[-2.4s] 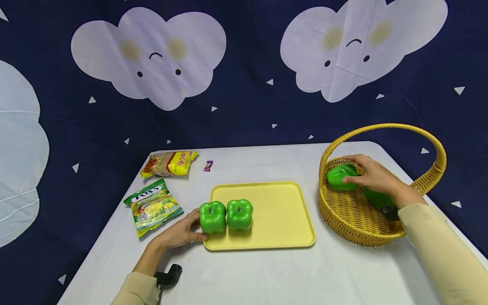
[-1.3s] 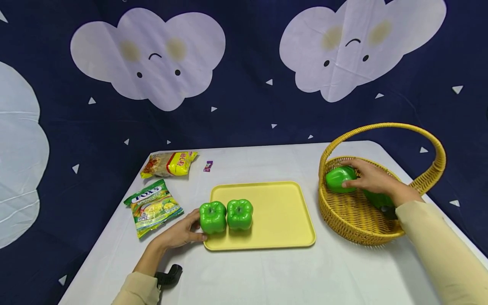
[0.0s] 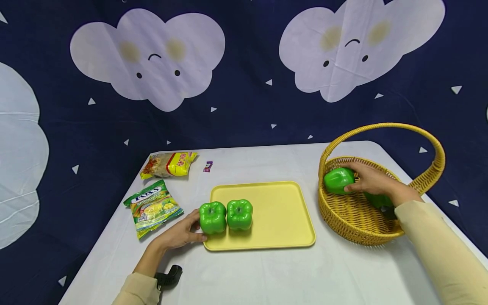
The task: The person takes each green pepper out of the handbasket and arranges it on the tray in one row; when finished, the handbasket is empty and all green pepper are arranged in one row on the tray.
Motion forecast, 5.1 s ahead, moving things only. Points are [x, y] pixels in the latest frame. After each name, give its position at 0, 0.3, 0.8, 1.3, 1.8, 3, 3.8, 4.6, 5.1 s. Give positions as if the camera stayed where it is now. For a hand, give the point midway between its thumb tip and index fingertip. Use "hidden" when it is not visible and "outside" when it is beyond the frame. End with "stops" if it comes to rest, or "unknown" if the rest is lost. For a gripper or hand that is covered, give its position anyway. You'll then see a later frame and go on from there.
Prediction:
green bell pepper: [339, 180] [339, 180] [341, 177] [346, 175] [345, 179] [312, 196] [292, 201] [277, 208] [272, 211]
right hand: [342, 178] [343, 177] [345, 173] [350, 170] [349, 176] [312, 193] [287, 196] [270, 207] [265, 211]

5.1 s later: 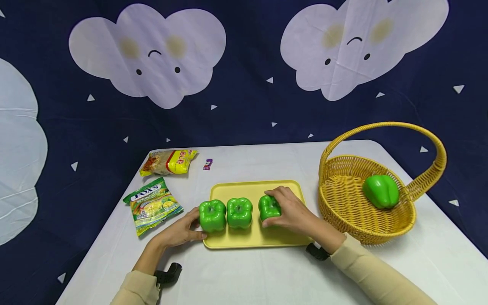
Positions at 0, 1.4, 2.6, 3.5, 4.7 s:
right hand: [265, 209] [270, 211] [274, 210] [293, 197] [342, 174]

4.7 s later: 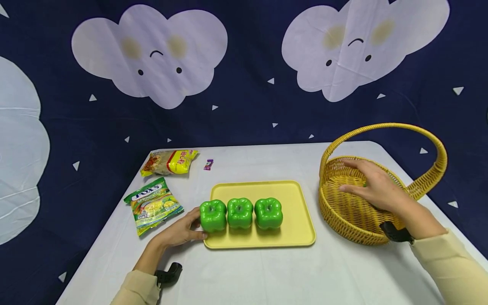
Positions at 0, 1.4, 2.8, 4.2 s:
green bell pepper: hidden [381, 192] [376, 193] [368, 198]
right hand: [343, 175] [376, 178] [370, 187] [363, 193]

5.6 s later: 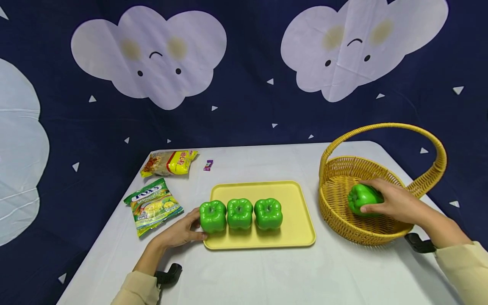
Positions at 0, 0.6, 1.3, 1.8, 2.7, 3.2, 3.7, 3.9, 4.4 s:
green bell pepper: [364, 199] [360, 197] [349, 192] [339, 190] [315, 198] [306, 205] [300, 209] [298, 211] [297, 212]
right hand: [361, 196] [359, 195] [351, 193] [343, 192] [319, 199] [310, 205] [303, 208] stops

